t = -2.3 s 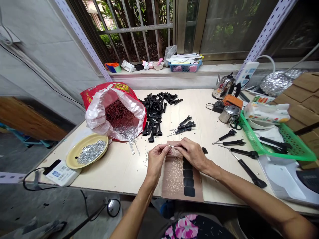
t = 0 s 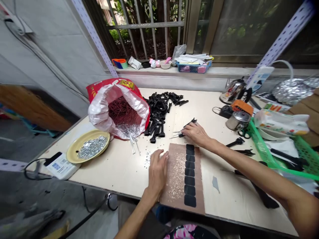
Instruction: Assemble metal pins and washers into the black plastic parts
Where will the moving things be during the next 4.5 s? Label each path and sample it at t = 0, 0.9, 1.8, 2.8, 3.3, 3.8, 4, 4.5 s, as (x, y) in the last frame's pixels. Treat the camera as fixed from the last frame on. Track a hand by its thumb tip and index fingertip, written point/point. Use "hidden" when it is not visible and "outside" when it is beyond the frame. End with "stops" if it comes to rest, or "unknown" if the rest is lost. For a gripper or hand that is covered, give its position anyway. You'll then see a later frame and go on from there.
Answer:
black plastic part with metal pin: (189, 133) (179, 145) (190, 153) (206, 157) (214, 155) (211, 162) (210, 168) (239, 156)
left hand: (166, 159)/(168, 152) (151, 146)/(152, 146) (164, 152)/(164, 150) (180, 159)/(182, 155) (177, 158)/(178, 150) stops
right hand: (185, 134)/(185, 136) (165, 146)/(160, 143) (174, 154)/(171, 152) (193, 157)/(190, 157) (197, 165)/(195, 166) (197, 161)/(196, 164) (197, 168)/(195, 170) (211, 162)/(214, 164)

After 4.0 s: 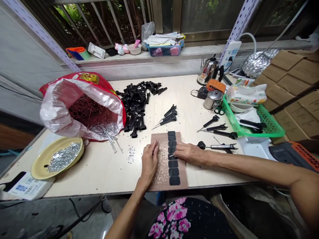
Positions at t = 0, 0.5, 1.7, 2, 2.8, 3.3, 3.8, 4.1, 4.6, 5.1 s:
black plastic part with metal pin: (190, 150) (213, 134) (213, 140) stops
black plastic part with metal pin: (168, 121) (168, 121) (166, 125) (159, 139) (172, 142) (173, 143) (174, 144) (173, 144) (173, 143) (177, 145)
left hand: (157, 148)/(158, 140) (157, 149)/(158, 141) (128, 147)/(130, 147) (134, 144)/(136, 143) (146, 144)/(148, 142) (149, 145)/(151, 144) (151, 143)/(153, 144) (151, 143)/(152, 142) (152, 143)/(154, 143) (155, 144)/(156, 140)
right hand: (177, 152)/(176, 155) (189, 144)/(192, 146) (156, 127)/(151, 125) (145, 143)/(141, 143) (156, 143)/(158, 144) (159, 144)/(160, 145) (159, 143)/(162, 144) (158, 143)/(160, 144) (159, 145)/(157, 143) (165, 144)/(162, 143)

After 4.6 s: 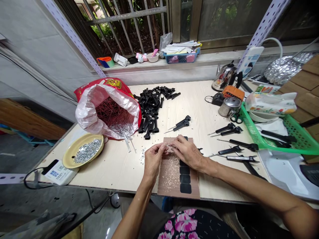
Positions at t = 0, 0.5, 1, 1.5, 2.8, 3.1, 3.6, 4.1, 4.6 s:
black plastic part with metal pin: (186, 148) (191, 150) (202, 163) (206, 149) (229, 149) hidden hidden hidden hidden
black plastic part with metal pin: hidden (182, 126) (182, 126) (182, 126) (182, 126) (184, 125) (182, 125) (182, 121) (184, 147)
left hand: (166, 146)/(167, 146) (169, 147)/(170, 143) (169, 150)/(170, 143) (168, 149)/(169, 143) (168, 150)/(169, 144) (159, 153)/(162, 147) (138, 160)/(140, 158) (138, 157)/(140, 157) (159, 150)/(160, 149)
right hand: (173, 148)/(170, 146) (179, 148)/(175, 147) (191, 156)/(188, 159) (192, 157)/(189, 160) (205, 150)/(207, 151) (180, 126)/(180, 128) (177, 126)/(178, 128) (172, 122)/(167, 120) (170, 150)/(165, 150)

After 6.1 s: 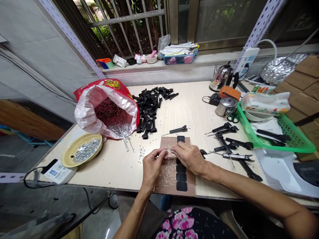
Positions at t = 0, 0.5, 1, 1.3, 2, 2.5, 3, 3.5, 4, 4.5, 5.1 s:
black plastic part with metal pin: (189, 151) (189, 153) (199, 149) (198, 157) (199, 158) (201, 159) hidden hidden hidden hidden hidden
black plastic part with metal pin: (177, 130) (177, 130) (177, 130) (177, 130) (177, 130) (177, 130) (180, 131) (181, 126) (177, 147) (179, 154) (184, 155)
left hand: (166, 151)/(167, 150) (167, 152)/(169, 151) (166, 151)/(165, 144) (165, 149)/(164, 144) (165, 149)/(164, 144) (165, 149)/(164, 144) (156, 155)/(158, 148) (138, 162)/(139, 159) (138, 160)/(139, 160) (154, 154)/(154, 154) (160, 154)/(160, 152)
right hand: (174, 152)/(172, 152) (176, 155)/(172, 153) (188, 150)/(187, 153) (186, 156)/(185, 160) (186, 163)/(187, 166) (187, 159)/(190, 164) (176, 131)/(176, 132) (170, 127)/(169, 127) (162, 150)/(157, 149) (165, 156)/(158, 154) (170, 156)/(166, 155)

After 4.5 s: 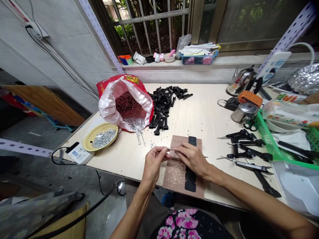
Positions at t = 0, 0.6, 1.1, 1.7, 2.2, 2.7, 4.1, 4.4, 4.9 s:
black plastic part with metal pin: (189, 153) (195, 154) (197, 157) (196, 158) (211, 143) (212, 159) hidden hidden hidden
left hand: (167, 149)/(167, 149) (173, 150)/(172, 148) (177, 151)/(175, 151) (177, 151)/(175, 150) (178, 149)/(176, 145) (177, 150)/(175, 145) (175, 152)/(176, 147) (169, 149)/(171, 144) (148, 127)/(148, 122)
right hand: (178, 153)/(171, 149) (182, 153)/(178, 151) (184, 154)/(182, 154) (184, 154)/(180, 155) (198, 145)/(197, 146) (200, 151)/(198, 154) (220, 151)/(221, 152) (176, 127)/(176, 129) (161, 125)/(154, 128)

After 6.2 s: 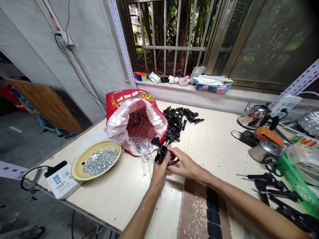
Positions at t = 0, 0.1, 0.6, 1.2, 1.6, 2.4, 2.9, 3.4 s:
bunch of black plastic parts: (161, 153) (161, 153) (152, 154) (159, 154) (150, 150) (156, 149) (120, 189) (121, 193)
black plastic part: hidden hidden hidden hidden (174, 137) (167, 143) hidden hidden
left hand: (169, 152)/(167, 144) (167, 151)/(168, 145) (163, 150)/(159, 146) (169, 152)/(166, 147) (162, 151)/(159, 148) (165, 151)/(162, 147) (138, 189)/(135, 187) (135, 196)/(133, 193)
right hand: (170, 166)/(163, 149) (172, 156)/(166, 150) (171, 150)/(172, 155) (174, 152)/(174, 153) (174, 146)/(171, 146) (169, 147)/(170, 147) (152, 163)/(152, 165) unknown

